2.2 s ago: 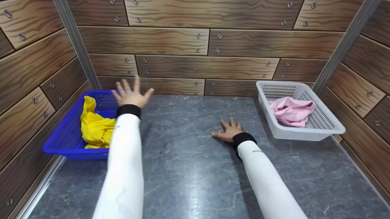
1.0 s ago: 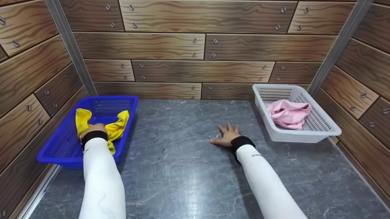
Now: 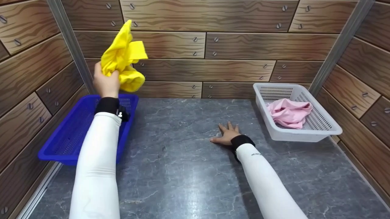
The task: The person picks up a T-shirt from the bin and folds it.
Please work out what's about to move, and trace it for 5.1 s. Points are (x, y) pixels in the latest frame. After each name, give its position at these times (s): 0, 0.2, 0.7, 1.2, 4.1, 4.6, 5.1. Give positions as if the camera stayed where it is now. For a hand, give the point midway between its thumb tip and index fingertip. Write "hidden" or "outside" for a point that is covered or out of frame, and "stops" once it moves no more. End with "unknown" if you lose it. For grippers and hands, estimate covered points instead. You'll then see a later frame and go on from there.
yellow T-shirt: (124, 61) (143, 61) (173, 93) (188, 118) (192, 129) (202, 124) (219, 114)
left hand: (120, 72) (138, 71) (168, 98) (189, 120) (192, 132) (189, 115) (205, 123)
right hand: (221, 134) (221, 134) (221, 134) (197, 134) (212, 137) (232, 111) (246, 70)

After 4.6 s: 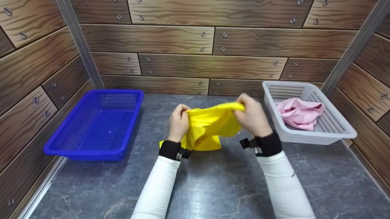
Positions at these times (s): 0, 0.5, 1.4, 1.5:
yellow T-shirt: (208, 123) (226, 113) (213, 90) (212, 87)
left hand: (196, 113) (211, 122) unknown
right hand: (240, 111) (257, 68) unknown

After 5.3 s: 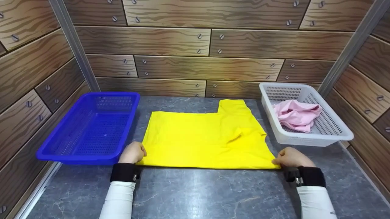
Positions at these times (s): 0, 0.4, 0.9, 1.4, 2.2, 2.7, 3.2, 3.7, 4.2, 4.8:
yellow T-shirt: (207, 139) (209, 143) (207, 142) (207, 142) (213, 156) (213, 156) (214, 157) (213, 153) (212, 161) (212, 164)
left hand: (151, 157) (150, 157) (163, 153) (167, 148) (167, 158) (162, 127) unknown
right hand: (280, 166) (280, 169) (243, 151) (254, 148) (263, 151) (258, 128) (254, 122) (264, 117) (274, 139) (267, 152)

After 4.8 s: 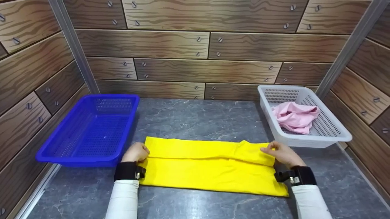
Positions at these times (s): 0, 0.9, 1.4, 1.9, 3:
yellow T-shirt: (211, 165) (211, 166) (210, 166) (210, 167) (209, 154)
left hand: (155, 156) (155, 155) (156, 159) (152, 153) (178, 157)
right hand: (267, 153) (259, 152) (258, 172) (251, 169) (235, 147)

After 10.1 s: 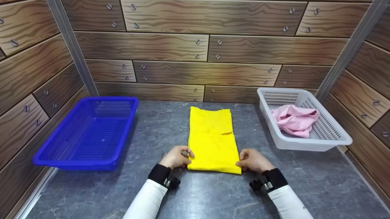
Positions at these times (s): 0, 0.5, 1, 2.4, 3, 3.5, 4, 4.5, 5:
yellow T-shirt: (213, 141) (213, 141) (212, 141) (212, 140) (212, 138) (211, 142) (215, 163) (213, 150) (211, 153)
left hand: (199, 162) (199, 166) (197, 169) (208, 169) (209, 165) (200, 168) (196, 162) (200, 136) (195, 138)
right hand: (243, 164) (245, 168) (244, 173) (230, 171) (232, 161) (237, 167) (242, 164) (237, 133) (232, 138)

